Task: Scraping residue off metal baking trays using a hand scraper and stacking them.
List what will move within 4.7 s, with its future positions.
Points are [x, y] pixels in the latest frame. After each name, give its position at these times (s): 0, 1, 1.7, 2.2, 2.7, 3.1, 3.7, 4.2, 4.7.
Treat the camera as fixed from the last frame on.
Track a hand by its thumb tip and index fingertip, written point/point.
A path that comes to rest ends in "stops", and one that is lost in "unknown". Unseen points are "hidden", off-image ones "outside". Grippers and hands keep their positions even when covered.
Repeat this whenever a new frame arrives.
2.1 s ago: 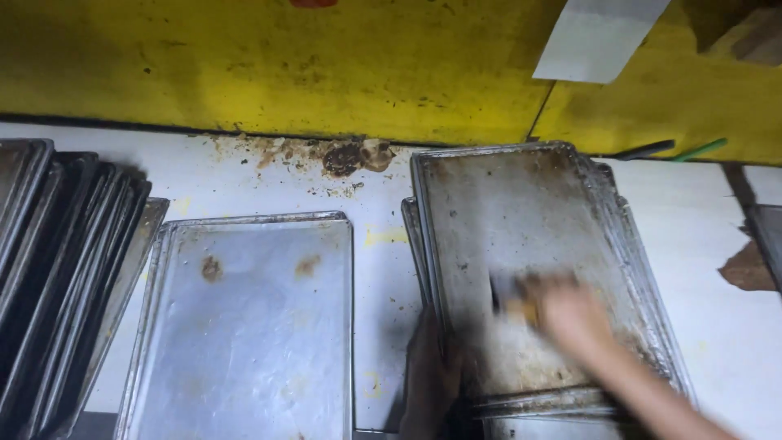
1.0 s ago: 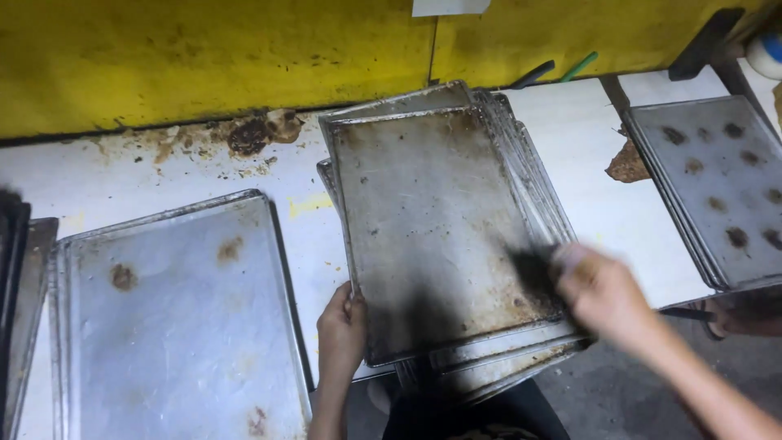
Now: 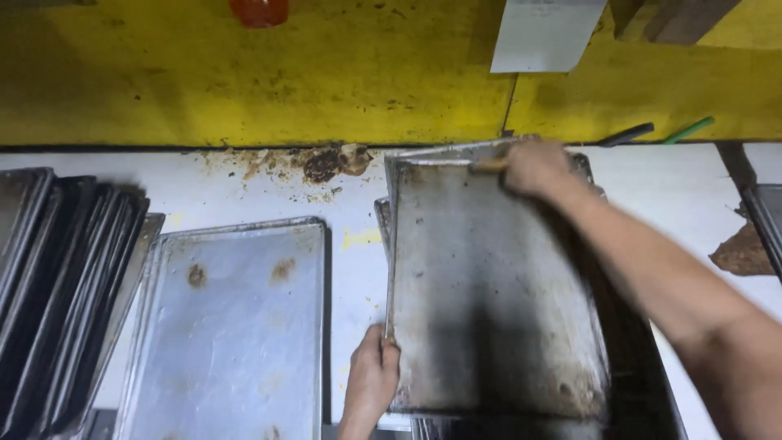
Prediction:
metal hand scraper with wooden handle: [499, 163] [341, 352] [480, 425] [471, 340] [461, 324] [475, 374] [468, 363] [493, 317] [547, 438]
baking tray with browned edges: [494, 284] [259, 348] [229, 357] stops
shiny silver baking tray: [440, 153] [440, 153] [444, 277] [443, 250] [426, 272] [416, 308] [425, 316] [387, 290] [424, 298]
left hand: [386, 336]/[391, 335] outside/[79, 439] [397, 350]/[395, 325] [389, 340]/[391, 328] [382, 357]/[383, 331] [378, 399]/[392, 368] [385, 401]/[388, 364] [363, 378]/[362, 351] [387, 389]/[390, 360]
right hand: [520, 170]/[520, 175] [333, 362]/[344, 339] outside/[471, 398] [486, 370]/[466, 334] [478, 341]/[464, 312] [494, 397]/[482, 369] [507, 383]/[472, 350] [511, 340]/[499, 320] outside/[533, 401]

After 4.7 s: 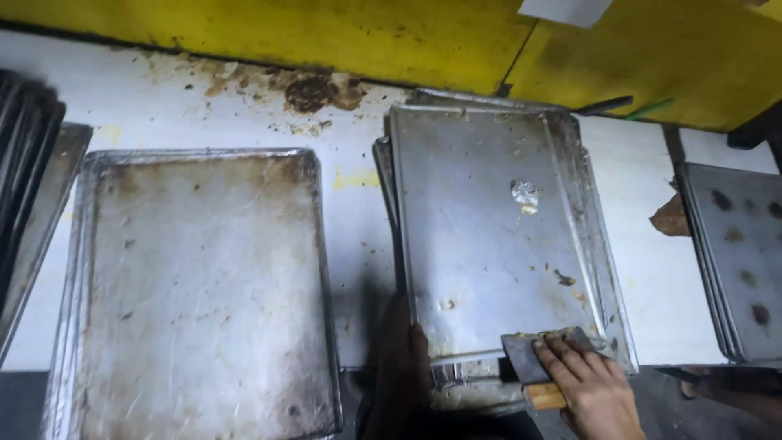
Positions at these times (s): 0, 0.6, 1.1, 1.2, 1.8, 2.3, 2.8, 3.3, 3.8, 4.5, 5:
metal hand scraper with wooden handle: [547, 364] [534, 190] [469, 68] [480, 132] [442, 118] [439, 84] [471, 318] [475, 362] [458, 357] [536, 246] [508, 119]
shiny silver baking tray: [494, 230] [498, 227] [505, 214] [506, 239] [490, 243] [486, 232] [492, 240] [497, 251] [500, 264] [509, 251] [545, 213]
left hand: [415, 326]/[414, 299] [415, 331]/[413, 316] [413, 325]/[402, 294] [416, 326]/[408, 295] [417, 323]/[405, 294] [408, 327]/[405, 292] [404, 319]/[418, 303] [410, 329]/[426, 339] [411, 339]/[427, 343] [395, 325]/[393, 293] [398, 319]/[385, 287]
right hand: [558, 384]/[539, 334] [556, 204]/[544, 192] [493, 103]/[486, 94] [512, 148]/[495, 129] [471, 140]/[450, 113] [460, 111]/[428, 87] [487, 335]/[453, 308] [506, 356]/[469, 335] [499, 348]/[459, 331] [552, 267]/[546, 243] [530, 139]/[513, 125]

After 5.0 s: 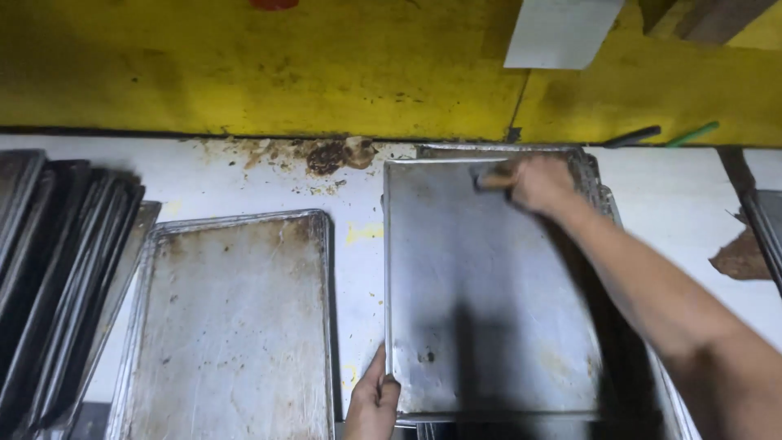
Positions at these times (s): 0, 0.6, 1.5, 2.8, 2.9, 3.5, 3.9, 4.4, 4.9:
metal hand scraper with wooden handle: [501, 176] [635, 118] [298, 394] [439, 162] [457, 147] [492, 186] outside [514, 189] [655, 113]
shiny silver baking tray: [491, 284] [484, 309] [206, 373] [194, 330] stops
gray baking tray with dark stained corners: hidden [591, 294] [591, 294] [489, 265] [495, 273] [499, 296] [489, 291] [506, 301] [500, 312]
left hand: [390, 381]/[382, 346] [386, 398]/[393, 390] outside [417, 343]/[410, 313] [418, 351]/[409, 322] [402, 377]/[396, 332] [404, 377]/[402, 333] [402, 370]/[393, 345] [410, 406]/[409, 398]
right hand: [524, 194]/[508, 180] [614, 107]/[618, 113] [289, 402]/[299, 382] [461, 184]/[453, 183] [473, 170]/[467, 164] [504, 201]/[514, 199] outside/[537, 413] [512, 211]/[497, 206] [631, 107]/[636, 113]

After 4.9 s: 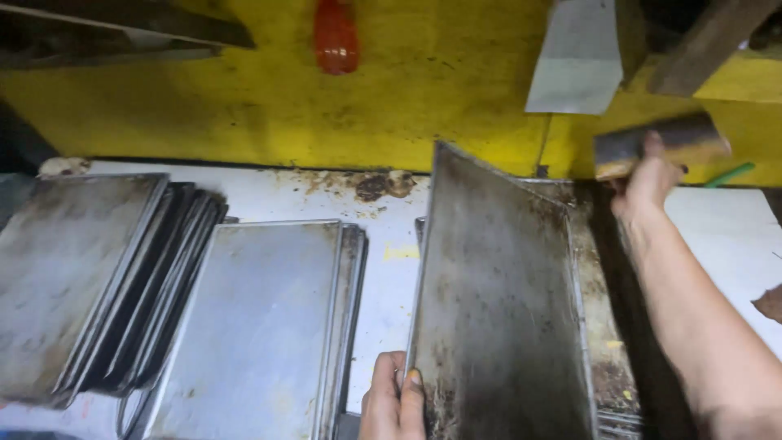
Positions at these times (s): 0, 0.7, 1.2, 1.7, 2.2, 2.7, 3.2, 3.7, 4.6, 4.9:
metal hand scraper with wooden handle: [657, 147] [315, 370] [525, 366] [472, 315] [476, 361] [470, 207] [516, 434] [472, 400] [538, 344] [509, 194]
gray baking tray with dark stained corners: [501, 312] [266, 353] [258, 337] stops
baking tray with heavy brown mottling: [601, 312] [601, 312] [601, 312] [495, 282] [497, 290] [476, 302] [457, 290] [486, 293] [480, 290] [495, 299]
left hand: [414, 374]/[415, 371] [149, 431]/[138, 413] [366, 367]/[373, 345] [432, 350]/[428, 322] [426, 361]/[430, 347] [422, 362]/[419, 369] [409, 362]/[415, 350] [426, 383]/[428, 341] [412, 379]/[413, 337] [410, 381]/[408, 347]
right hand: [634, 141]/[641, 146] [310, 373]/[317, 357] [538, 392]/[521, 351] [495, 329]/[471, 299] [518, 383]/[477, 346] [489, 233]/[484, 220] outside/[523, 431] [510, 417]/[497, 401] [544, 350]/[547, 334] [509, 209]/[531, 221]

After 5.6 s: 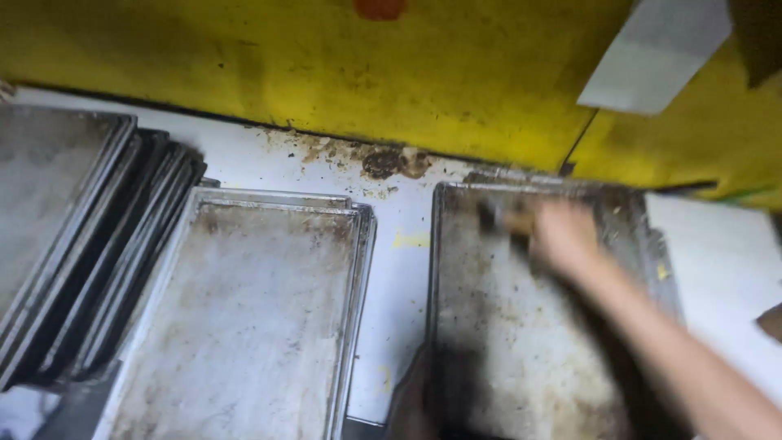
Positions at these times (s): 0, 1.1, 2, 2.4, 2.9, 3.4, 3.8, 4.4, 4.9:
metal hand scraper with wooden handle: [511, 220] [562, 173] [595, 226] [357, 380] [603, 386] [527, 341] [546, 372] [658, 244] [748, 359]
baking tray with heavy brown mottling: [535, 315] [535, 296] [326, 316] [290, 312] [257, 311] stops
baking tray with black central blotch: hidden hidden [558, 280] [558, 280] [558, 280] [584, 285] [575, 268] [572, 262] [577, 286]
left hand: [446, 370]/[440, 330] [442, 362]/[433, 333] outside/[179, 429] [132, 425]/[116, 411] [419, 360]/[418, 331] [486, 341]/[473, 309] [478, 328]/[468, 297] [480, 327]/[470, 297] [468, 330]/[461, 345]
right hand: [533, 231]/[525, 212] [597, 186]/[578, 185] [610, 214]/[595, 202] [355, 398]/[352, 371] [617, 402]/[591, 371] [542, 350]/[528, 330] [557, 390]/[537, 340] [660, 272]/[666, 254] [739, 353]/[740, 342]

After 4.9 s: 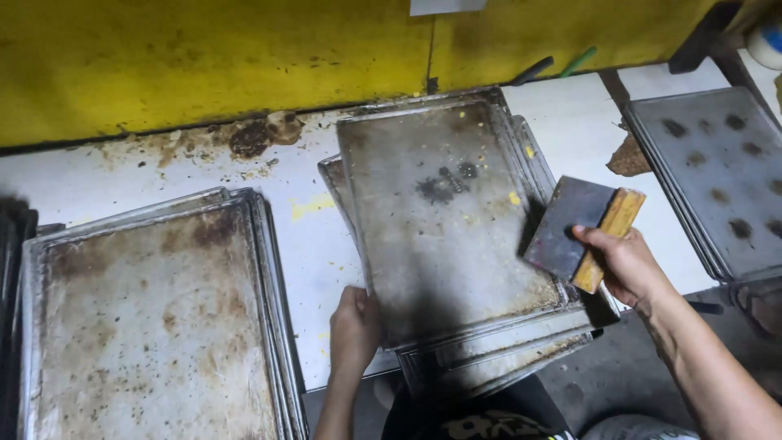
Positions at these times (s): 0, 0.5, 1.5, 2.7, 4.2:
metal hand scraper with wooden handle: [584, 233] [507, 323] [393, 121] [433, 169] [470, 239]
baking tray with black central blotch: [446, 220] [440, 224] [446, 217] [438, 264] [164, 358]
left hand: [369, 293]/[368, 309] [370, 305]/[363, 273] [362, 301]/[361, 269] [357, 354]/[354, 338] [280, 373]/[279, 347]
right hand: [576, 231]/[577, 222] [520, 334]/[501, 292] [425, 130]/[409, 126] [465, 181]/[451, 180] [461, 265]/[472, 265]

